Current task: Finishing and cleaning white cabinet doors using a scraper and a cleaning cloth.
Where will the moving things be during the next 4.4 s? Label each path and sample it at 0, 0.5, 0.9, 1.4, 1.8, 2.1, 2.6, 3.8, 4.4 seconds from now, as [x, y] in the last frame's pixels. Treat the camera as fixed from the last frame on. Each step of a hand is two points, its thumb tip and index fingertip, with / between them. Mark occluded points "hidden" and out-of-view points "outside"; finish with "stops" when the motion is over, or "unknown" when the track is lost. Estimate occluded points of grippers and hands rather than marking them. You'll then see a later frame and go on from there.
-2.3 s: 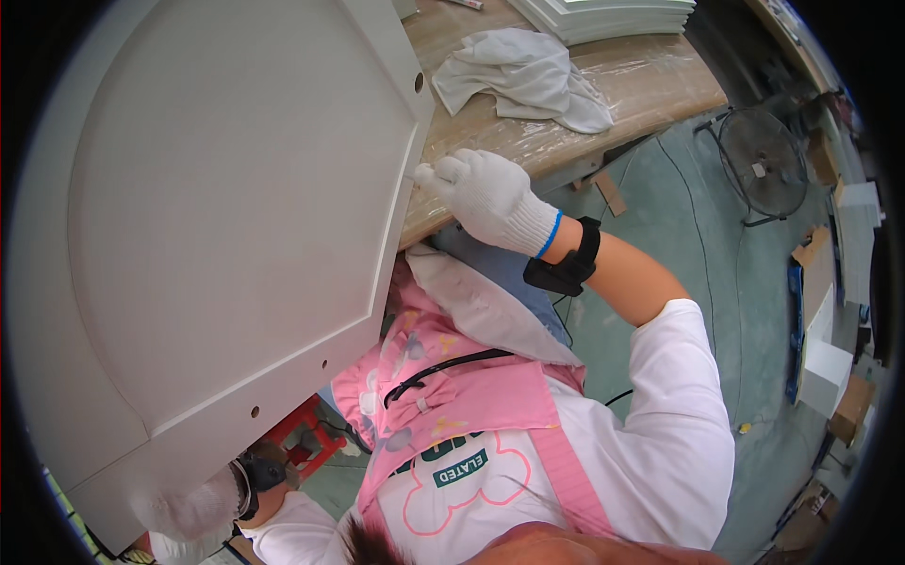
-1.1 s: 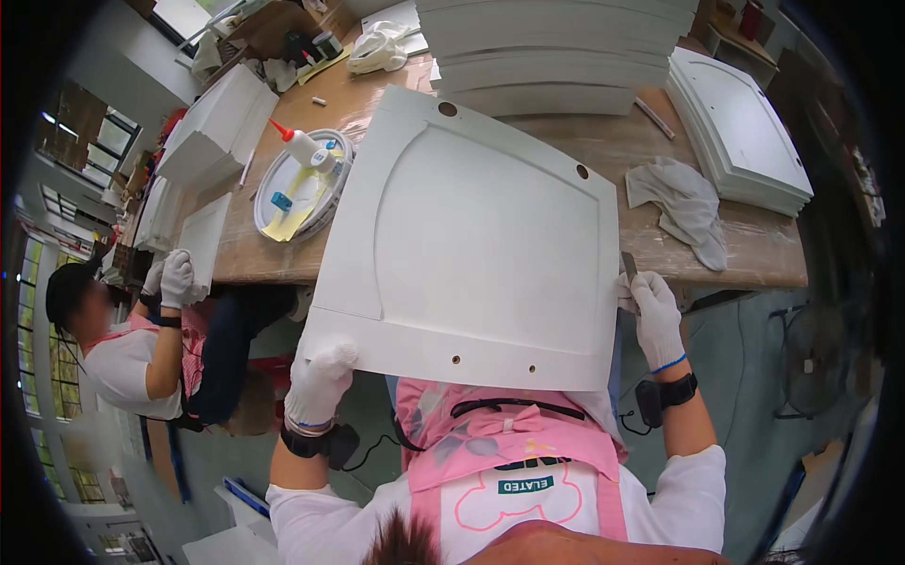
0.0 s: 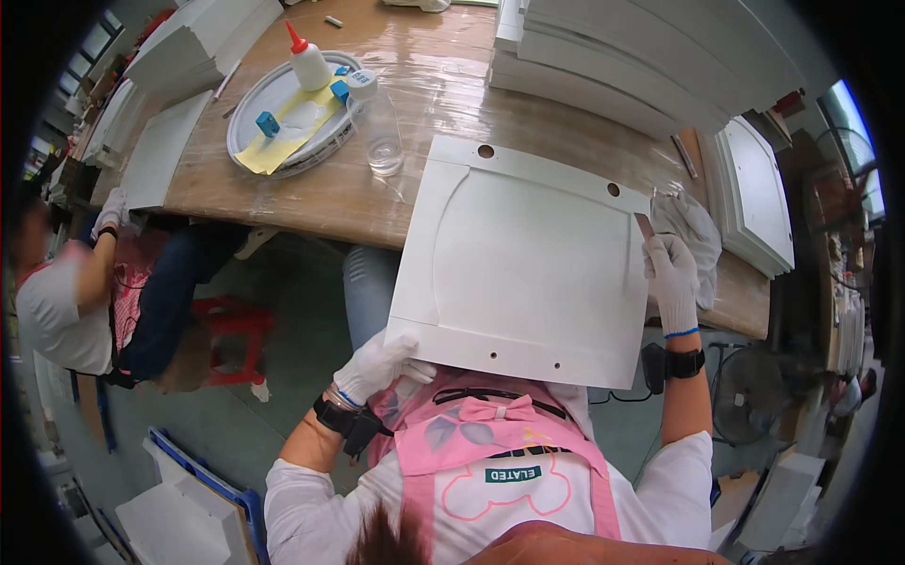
white cabinet door: [526, 264] [535, 254] [538, 254] [540, 258] [540, 259] [539, 260] [546, 257] [547, 240] [547, 240]
thin metal scraper: [645, 227] [578, 140] [586, 146] stops
white cleaning cloth: [693, 237] [693, 237] [688, 231] [682, 232] [685, 231] [707, 242] [507, 225] [598, 239] [598, 239]
clear plastic bottle with white cap: [376, 127] [376, 127] [376, 127] [376, 127] [376, 127] [376, 127] [376, 127] [373, 121] [413, 193]
left hand: [409, 336]/[425, 335] [424, 340]/[432, 339] [398, 308]/[429, 324] [400, 310]/[428, 324] [411, 313]/[429, 319] [405, 314]/[429, 323] [417, 312]/[437, 314] [387, 145]/[324, 113] [396, 208]/[410, 157]
right hand: [650, 238]/[645, 248] [596, 137]/[594, 139] [702, 208]/[721, 195] [694, 225]/[716, 216] [694, 225]/[705, 225] [736, 227]/[732, 216] [455, 236]/[479, 176] [601, 233]/[594, 198] [602, 235]/[595, 200]

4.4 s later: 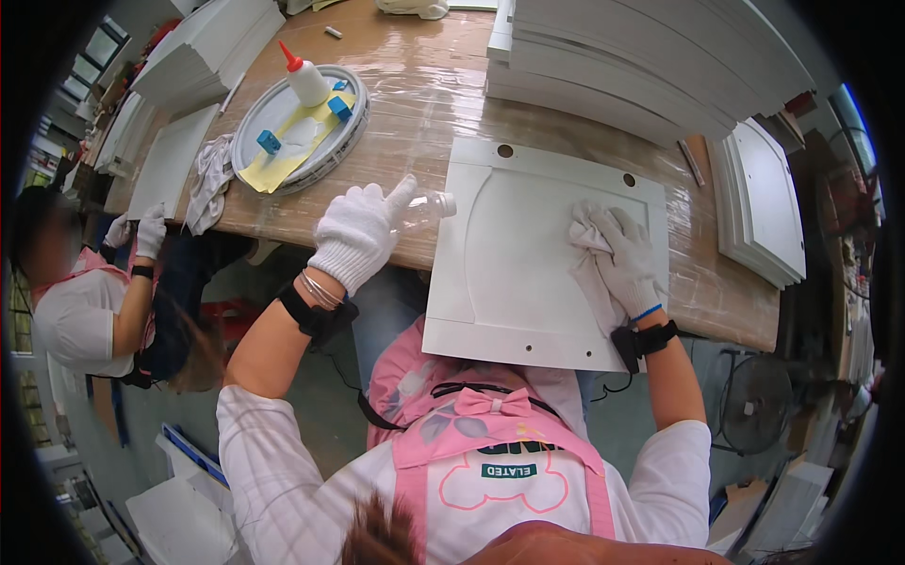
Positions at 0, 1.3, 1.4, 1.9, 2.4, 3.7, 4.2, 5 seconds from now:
white cleaning cloth: [594, 254] [589, 253] [592, 253] [574, 254] [463, 198] [465, 158] [456, 230] [449, 180]
clear plastic bottle with white cap: [403, 215] [396, 196] [405, 187] [352, 127] [359, 138] stops
left hand: [391, 225]/[404, 175] [385, 198]/[402, 157] [390, 198]/[396, 151] [376, 141]/[330, 119] [457, 314]/[464, 301] [464, 325]/[474, 294] stops
right hand: [601, 247]/[594, 212] [598, 247]/[591, 211] [600, 247]/[594, 212] [572, 236]/[574, 204] [464, 206]/[463, 187] [458, 153]/[454, 158] [465, 206]/[464, 203] [448, 171]/[438, 176]

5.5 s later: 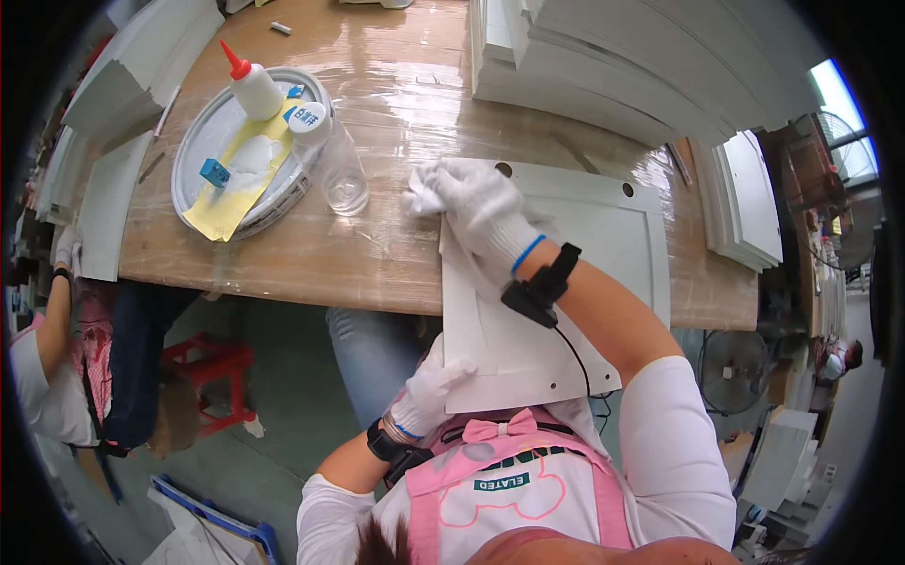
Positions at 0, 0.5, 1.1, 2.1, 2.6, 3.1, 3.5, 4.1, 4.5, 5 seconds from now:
white cabinet door: [552, 282] [549, 281] [548, 287] [554, 289] [557, 294] [566, 294] [569, 288] [558, 287] [538, 286] [538, 286]
white cleaning cloth: [436, 201] [548, 203] [560, 219] [456, 241] [582, 331] [660, 313] [711, 299] [665, 209] [688, 236] [688, 236]
left hand: [469, 371]/[468, 329] [468, 364]/[468, 322] [455, 363]/[457, 324] [409, 358]/[469, 348] [431, 357]/[466, 348] [429, 353]/[443, 344] [422, 354]/[437, 345] [421, 367]/[433, 356] [318, 286]/[306, 273] [315, 192]/[310, 185]
right hand: [431, 195]/[423, 199] [556, 180]/[546, 152] [547, 199]/[532, 181] [458, 222]/[445, 199] [566, 339]/[541, 324] [664, 338]/[667, 313] [705, 308]/[714, 281] [668, 225]/[668, 188] [632, 237]/[638, 209] [621, 188]/[611, 169]

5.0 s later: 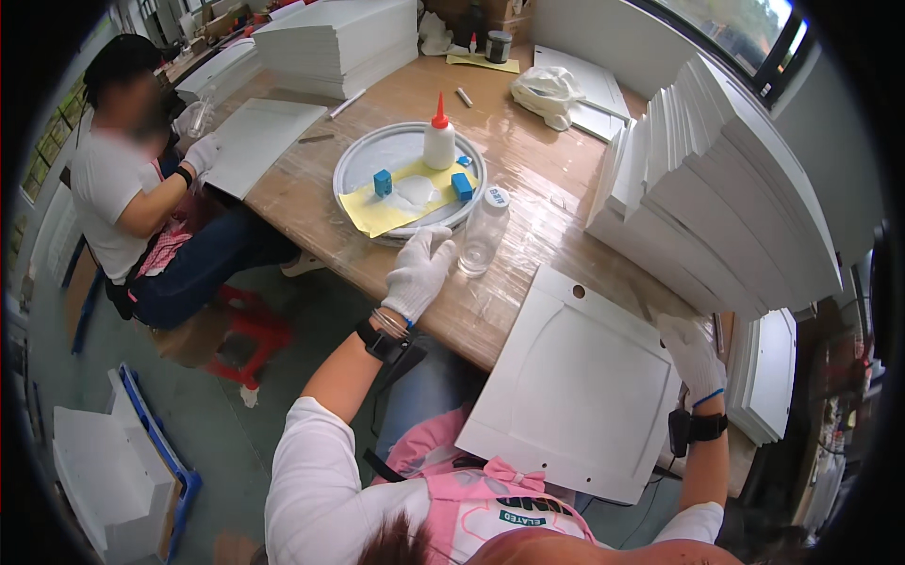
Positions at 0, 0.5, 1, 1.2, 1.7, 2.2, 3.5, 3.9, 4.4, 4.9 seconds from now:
small blue block: [461, 186] [461, 186] [458, 186] [479, 179] [607, 242] [624, 301] [591, 289] [572, 291] stops
left hand: [450, 244]/[446, 237] [435, 251]/[443, 256] [432, 256]/[442, 259] [432, 255]/[443, 258] [431, 250]/[438, 252] [438, 282]/[442, 283] [496, 422]/[495, 414] [497, 420]/[501, 413] stops
right hand: [661, 333]/[659, 318] [507, 201]/[494, 186] [476, 217]/[454, 201] [489, 203]/[480, 186] [631, 235]/[616, 238] [645, 291]/[623, 295] [597, 291]/[598, 277] [575, 301]/[577, 277] stops

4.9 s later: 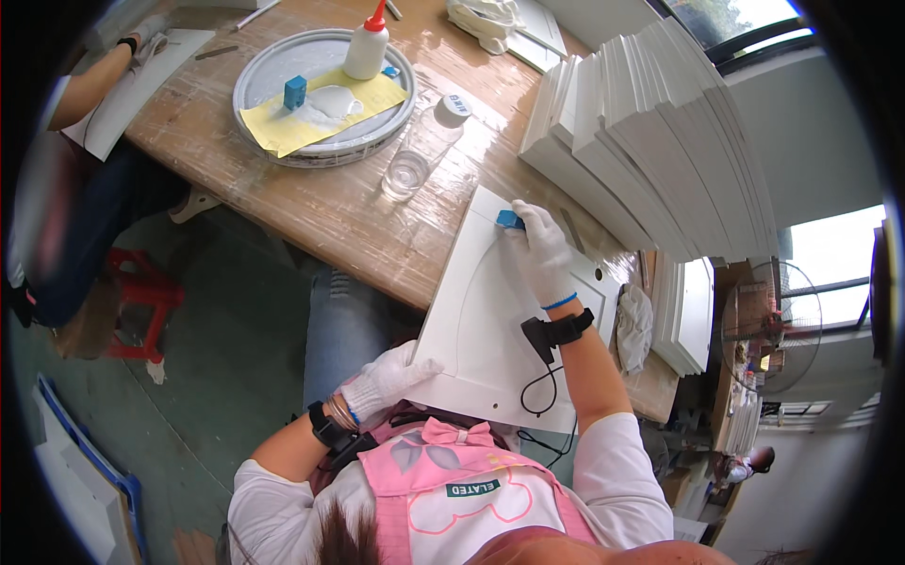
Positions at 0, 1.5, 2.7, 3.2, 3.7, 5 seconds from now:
white cabinet door: [512, 314] [511, 314] [512, 314] [511, 314] [510, 314] [530, 337]
small blue block: [511, 220] [510, 218] [508, 218] [512, 222] [509, 222] [599, 412]
left hand: [442, 364]/[439, 354] [441, 362]/[440, 353] [440, 362]/[441, 354] [440, 362]/[440, 353] [438, 362]/[437, 355] [404, 345]/[405, 342]
right hand: [513, 229]/[516, 205] [515, 230]/[514, 205] [512, 230]/[512, 205] [514, 231]/[514, 207] [514, 231]/[512, 210] [616, 416]/[605, 400]

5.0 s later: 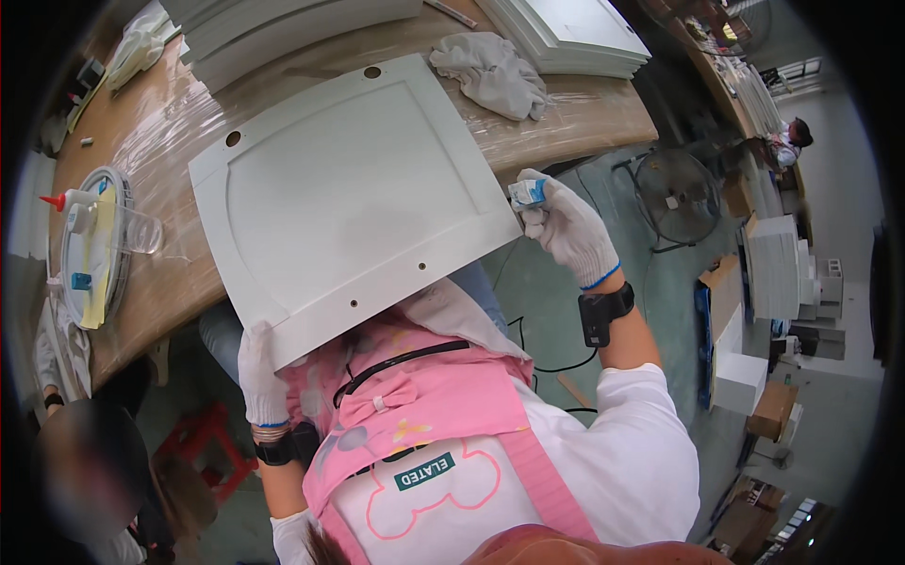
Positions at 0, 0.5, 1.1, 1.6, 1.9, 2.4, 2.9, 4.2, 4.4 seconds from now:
white cabinet door: [351, 201] [352, 202] [347, 204] [346, 204] [347, 204] [347, 205] [348, 205] [324, 204] [318, 207]
small blue block: [527, 194] [524, 191] [493, 208] [492, 209] [492, 209] [493, 208] [493, 206] [358, 254] [307, 285]
left hand: [261, 323]/[272, 313] [259, 325]/[270, 313] [259, 325]/[270, 315] [258, 326]/[266, 313] [260, 325]/[270, 313] [259, 324]/[268, 313] [260, 324]/[269, 313] [252, 335]/[283, 324] [268, 341]/[294, 333]
right hand: [551, 183]/[524, 175] [536, 200]/[528, 174] [503, 222]/[491, 193] [502, 221]/[489, 196] [505, 220]/[487, 197] [509, 218]/[491, 194] [508, 217]/[491, 193] [386, 255]/[350, 230] [336, 284]/[291, 268]

